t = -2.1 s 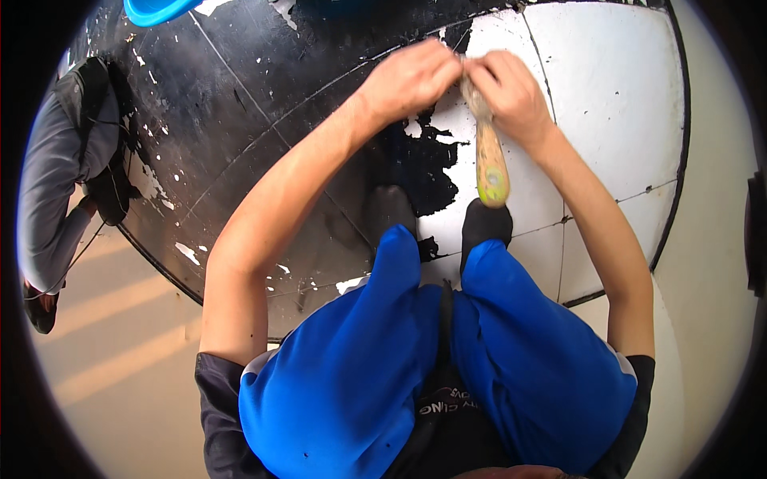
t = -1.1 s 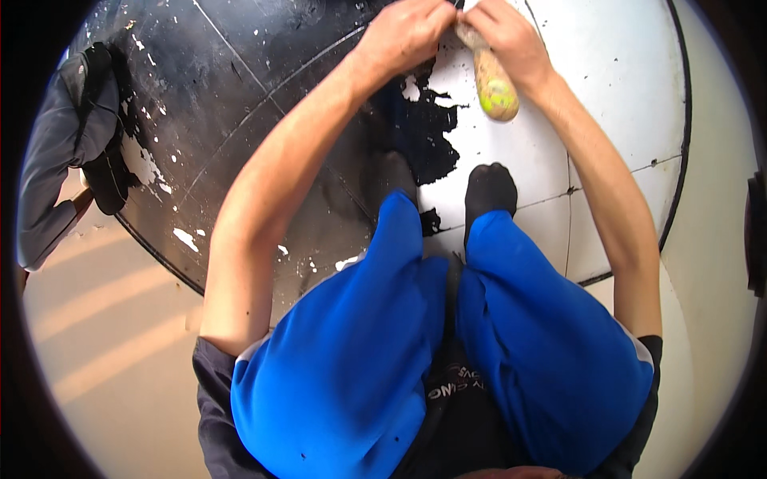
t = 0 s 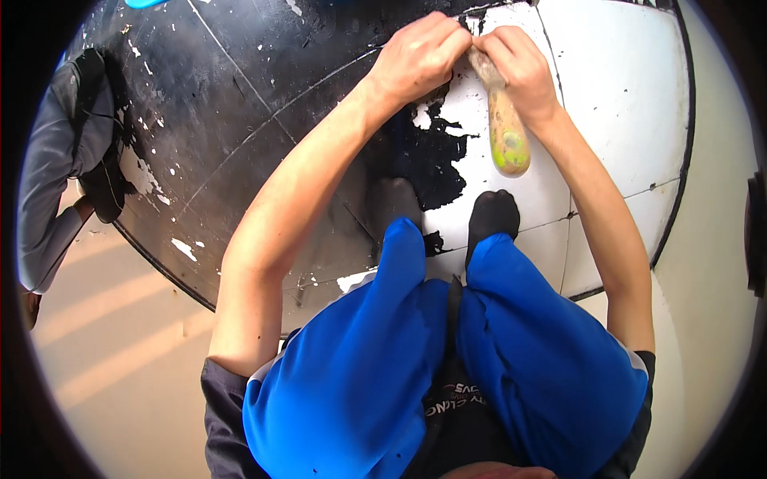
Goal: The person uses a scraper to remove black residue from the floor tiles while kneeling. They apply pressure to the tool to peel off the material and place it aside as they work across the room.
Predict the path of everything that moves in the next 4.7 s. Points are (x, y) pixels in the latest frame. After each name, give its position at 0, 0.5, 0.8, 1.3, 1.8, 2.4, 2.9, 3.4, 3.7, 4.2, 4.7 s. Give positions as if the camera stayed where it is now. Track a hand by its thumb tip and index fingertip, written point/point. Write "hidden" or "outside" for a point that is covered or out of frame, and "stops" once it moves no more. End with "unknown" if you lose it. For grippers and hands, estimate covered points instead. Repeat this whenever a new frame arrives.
scraper with worn green handle: (500, 105) (497, 105) (499, 52) (504, 45) (501, 72) (499, 66) hidden hidden hidden (475, 39) (507, 48)
left hand: (448, 40)/(465, 38) (443, 47)/(458, 46) (448, 16)/(449, 17) (451, 15)/(448, 14) (447, 37)/(446, 36) (445, 48)/(448, 45) (451, 18)/(444, 15) (449, 1)/outside (448, 5)/(445, 6) (455, 19)/(451, 17) (487, 38)/(484, 34)
right hand: (484, 51)/(484, 42) (477, 60)/(479, 50) (475, 27)/(478, 16) (468, 19)/(485, 21) (484, 46)/(474, 36) (466, 54)/(477, 50) (477, 18)/(482, 19) (463, 18)/(477, 9) (470, 17)/(472, 8) (478, 20)/(480, 16) (493, 45)/(503, 39)

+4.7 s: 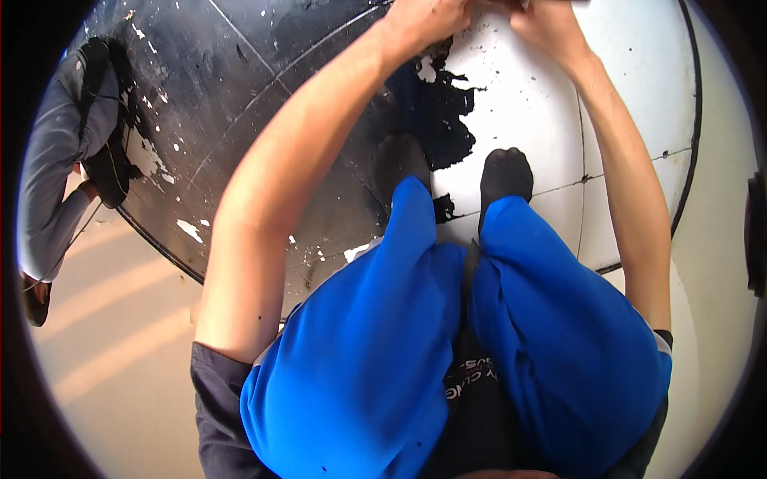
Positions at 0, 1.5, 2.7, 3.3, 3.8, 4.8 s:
scraper with worn green handle: (503, 2) outside (503, 6) outside (517, 142) (502, 136)
left hand: outside outside (456, 8)/(460, 1) (457, 5)/outside (465, 108)/(476, 107) (457, 101)/(467, 98)
right hand: (490, 1)/outside outside (480, 1)/outside (483, 7)/(480, 6) (494, 119)/(498, 113) (488, 111)/(490, 103)

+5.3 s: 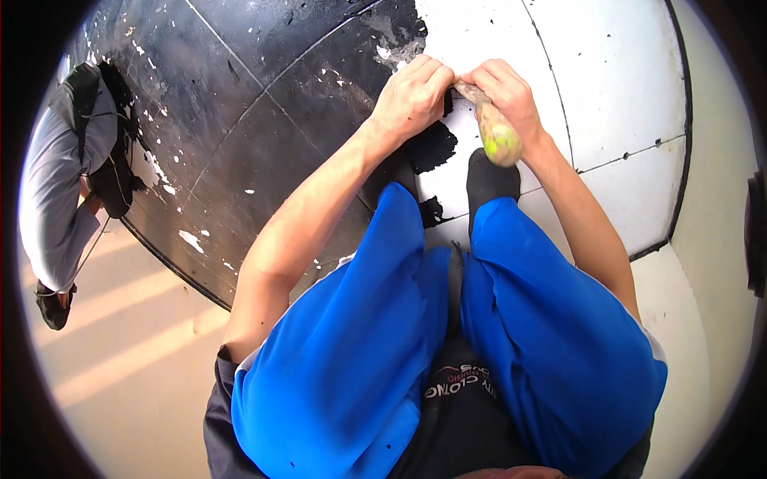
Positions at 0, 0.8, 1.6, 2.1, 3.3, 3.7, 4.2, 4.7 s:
scraper with worn green handle: (488, 117) (486, 126) (481, 112) (475, 122) hidden (486, 43) (486, 14) (481, 13)
left hand: (438, 85)/(450, 80) (439, 99)/(444, 97) (435, 87)/(440, 86) (438, 102)/(437, 101) outside (428, 40)/(441, 33) (441, 16)/(439, 10) (439, 21)/(440, 15)
right hand: (472, 99)/(472, 89) (465, 109)/(468, 101) (465, 91)/(466, 85) (460, 109)/(462, 104) outside (476, 45)/(466, 37) (472, 20)/(464, 10) (477, 28)/(467, 22)

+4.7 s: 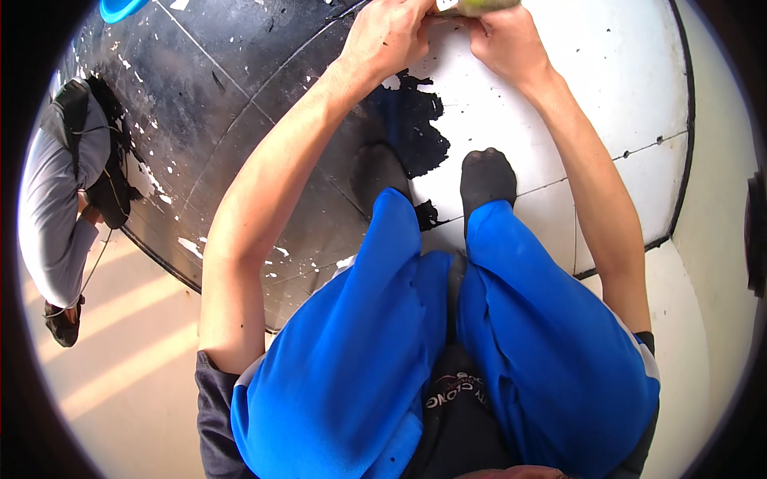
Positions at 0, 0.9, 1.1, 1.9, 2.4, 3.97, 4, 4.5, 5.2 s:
scraper with worn green handle: (470, 7) (447, 9) (446, 8) (449, 5) (448, 6) (442, 19) (469, 22) (464, 22) (457, 32)
left hand: (425, 18)/(426, 12) (419, 12)/(417, 7) (419, 14)/(418, 7) (419, 13)/(419, 7) (416, 4)/outside (420, 17)/(418, 11) (419, 18)/(417, 13) (423, 31)/(422, 22) (423, 26)/(422, 18)
right hand: (466, 23)/(455, 18) (458, 14)/(437, 1) (463, 16)/(438, 3) (455, 13)/outside outside (452, 18)/(430, 3) (449, 20)/(427, 4) (459, 34)/(444, 25) (453, 29)/(441, 15)

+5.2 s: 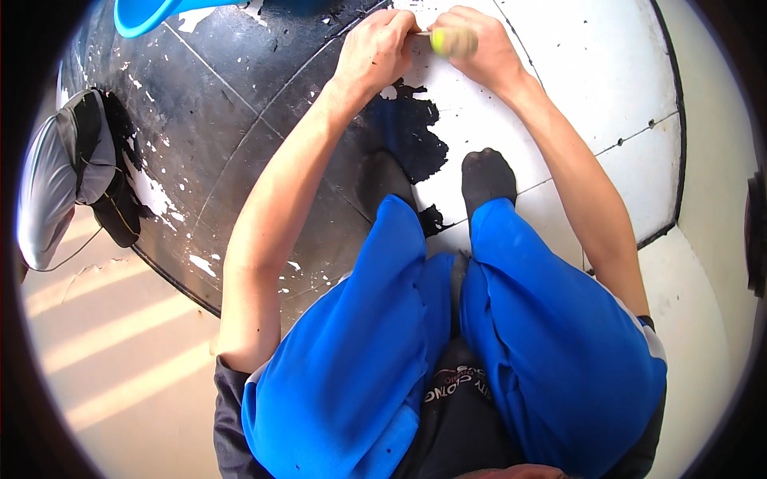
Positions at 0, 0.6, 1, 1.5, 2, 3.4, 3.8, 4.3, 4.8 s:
scraper with worn green handle: (443, 41) (443, 51) (445, 40) (424, 21) (441, 51) (448, 13) (426, 16) stops
left hand: (412, 38)/(410, 31) (417, 31)/(408, 22) (413, 31)/(412, 23) (406, 47)/(401, 41) (414, 34)/(408, 31) (405, 22)/(404, 20) (402, 10)/(401, 6) stops
right hand: (439, 38)/(427, 26) (429, 33)/(425, 22) (434, 30)/(433, 21) (444, 49)/(432, 41) (430, 39)/(431, 31) (443, 24)/(419, 14) (434, 12)/(411, 2) (431, 13)/(417, 6) (439, 15)/(421, 7)

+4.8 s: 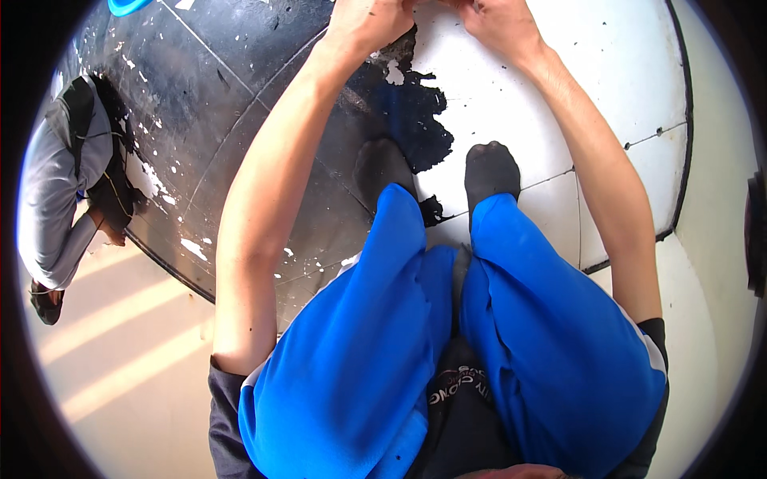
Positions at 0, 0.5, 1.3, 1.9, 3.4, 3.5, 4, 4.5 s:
scraper with worn green handle: (440, 2) (439, 4) (442, 3) outside (459, 15) (460, 31) outside (484, 91)
left hand: outside (414, 9)/(412, 4) (417, 9)/(412, 3) (421, 12)/(427, 4) (414, 40)/(422, 29) (417, 45)/(423, 37) (423, 21)/(428, 16) (433, 74)/(427, 58)
right hand: outside (446, 4)/outside (452, 9)/(447, 4) (463, 10)/outside (470, 40)/(458, 30) (469, 43)/(457, 33) (465, 24)/(460, 11) (454, 126)/(459, 78)

